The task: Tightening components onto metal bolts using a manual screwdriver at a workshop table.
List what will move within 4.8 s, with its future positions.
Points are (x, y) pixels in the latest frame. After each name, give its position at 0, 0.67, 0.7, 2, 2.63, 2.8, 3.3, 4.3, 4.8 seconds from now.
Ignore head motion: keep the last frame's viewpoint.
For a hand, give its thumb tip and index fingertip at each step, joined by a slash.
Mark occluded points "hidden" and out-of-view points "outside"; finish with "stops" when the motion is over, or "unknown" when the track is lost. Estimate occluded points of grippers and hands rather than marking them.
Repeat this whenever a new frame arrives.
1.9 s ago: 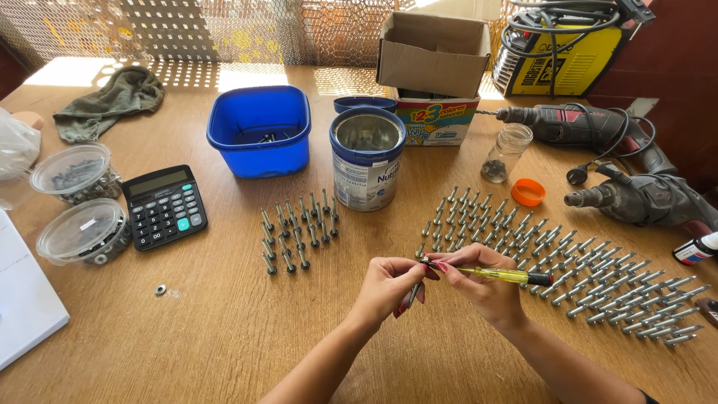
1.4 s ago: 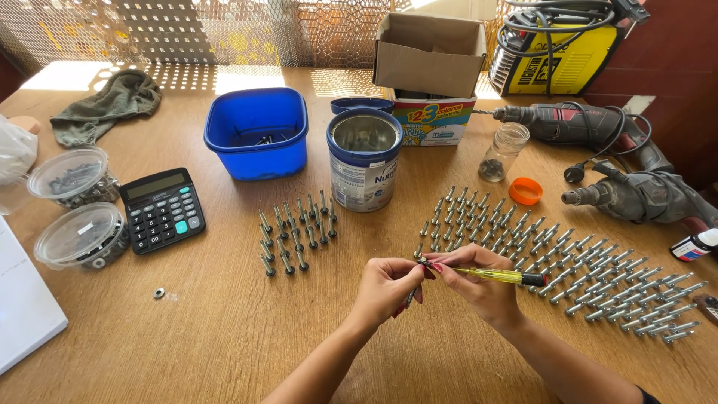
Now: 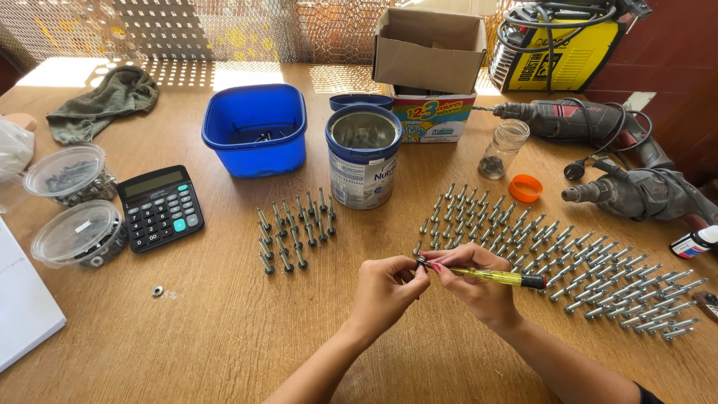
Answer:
left hand: (426, 273)/(428, 282) (427, 271)/(428, 272) (427, 272)/(428, 273) (426, 274)/(423, 281) (423, 265)/(427, 272) (422, 264)/(423, 269) (426, 266)/(425, 267) (422, 259)/(429, 272) (422, 262)/(424, 273)

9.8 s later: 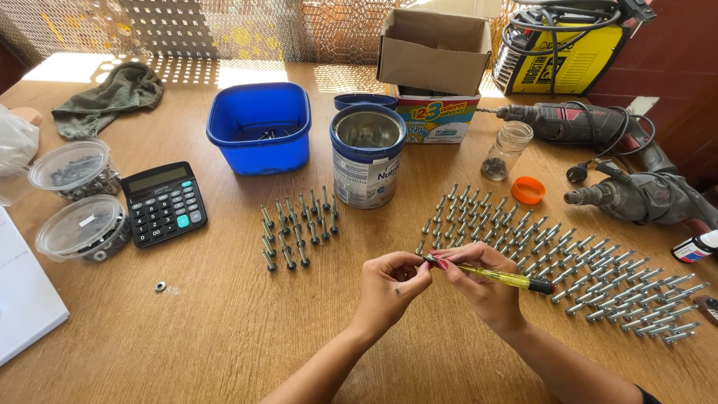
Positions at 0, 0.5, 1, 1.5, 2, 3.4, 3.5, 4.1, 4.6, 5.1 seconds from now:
yellow screwdriver with black cap: (496, 276) (496, 277) (493, 278) (495, 278) (496, 279) (494, 278) (497, 279) (496, 278) (488, 278) (491, 257)
right hand: (445, 269)/(447, 263) (444, 270)/(446, 265) (442, 270)/(443, 266) (444, 271)/(447, 268) (443, 270)/(447, 267) (444, 271)/(445, 265) (445, 272)/(447, 266) (444, 271)/(445, 267) (437, 271)/(439, 260) (450, 251)/(443, 241)

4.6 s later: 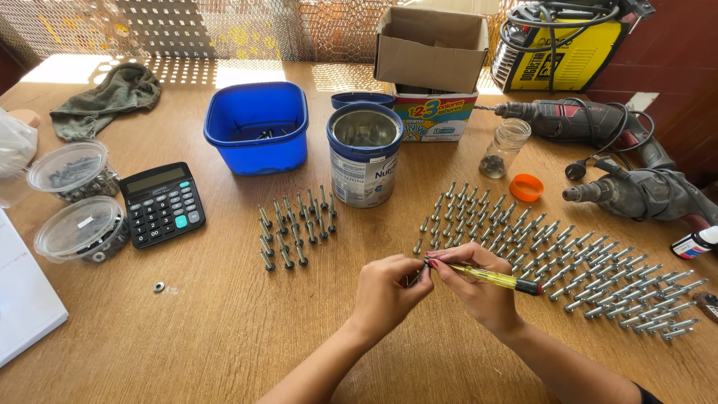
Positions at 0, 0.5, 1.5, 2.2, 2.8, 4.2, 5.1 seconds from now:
yellow screwdriver with black cap: (487, 276) (490, 256) (488, 241) stops
left hand: (430, 273)/(432, 273) (421, 261)/(429, 269) (425, 266)/(432, 274) (432, 272)/(435, 273) (435, 276)/(435, 273) (428, 272)/(430, 265) (431, 268)/(434, 270)
right hand: (435, 270)/(437, 259) (448, 249)/(442, 239) (441, 257)/(440, 256) stops

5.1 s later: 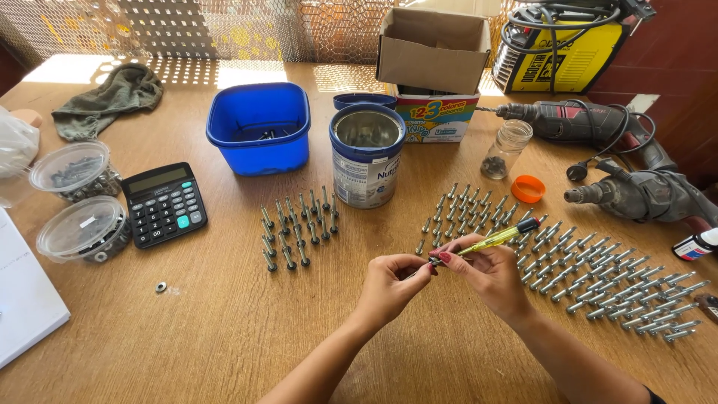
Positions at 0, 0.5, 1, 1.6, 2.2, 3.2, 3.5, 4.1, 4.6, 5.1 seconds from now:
right hand: (444, 256)/(445, 256) (447, 252)/(445, 253) (448, 258)/(443, 250) (450, 241)/(446, 240) (450, 251)/(448, 251) (447, 251)/(445, 252) (447, 255)/(443, 250) (454, 246)/(451, 241) (446, 255)/(445, 253) (452, 261)/(446, 254)

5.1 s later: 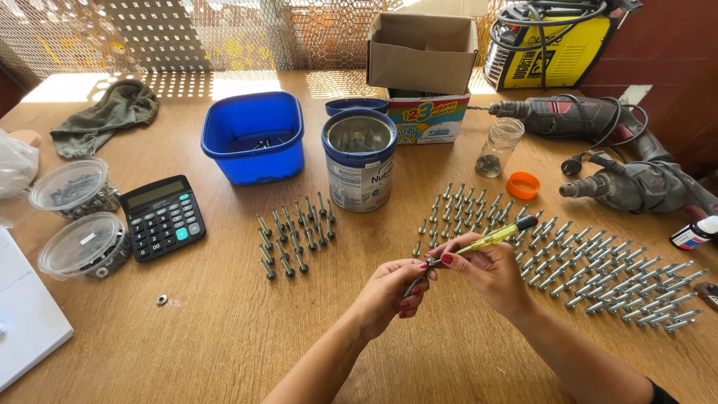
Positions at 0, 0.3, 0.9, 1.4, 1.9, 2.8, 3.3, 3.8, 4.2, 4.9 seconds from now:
yellow screwdriver with black cap: (487, 240) (487, 238) (491, 242) (482, 259) (478, 256) (477, 263) (476, 258) (472, 257) (478, 260) (479, 257)
left hand: (424, 267)/(433, 281) (429, 266)/(440, 278) (412, 254)/(427, 271) (417, 260)/(428, 280) (425, 270)/(413, 290) (419, 269)/(425, 284) (415, 264)/(418, 282) (422, 274)/(402, 291) (416, 263)/(418, 281) (419, 267)/(425, 284)
right hand: (446, 262)/(440, 255) (446, 257)/(441, 252) (447, 256)/(441, 245) (438, 264)/(432, 254) (436, 266)/(430, 254) (432, 266)/(429, 263) (433, 267)/(427, 255) (433, 269)/(425, 257) (429, 266)/(425, 262) (435, 267)/(429, 255)

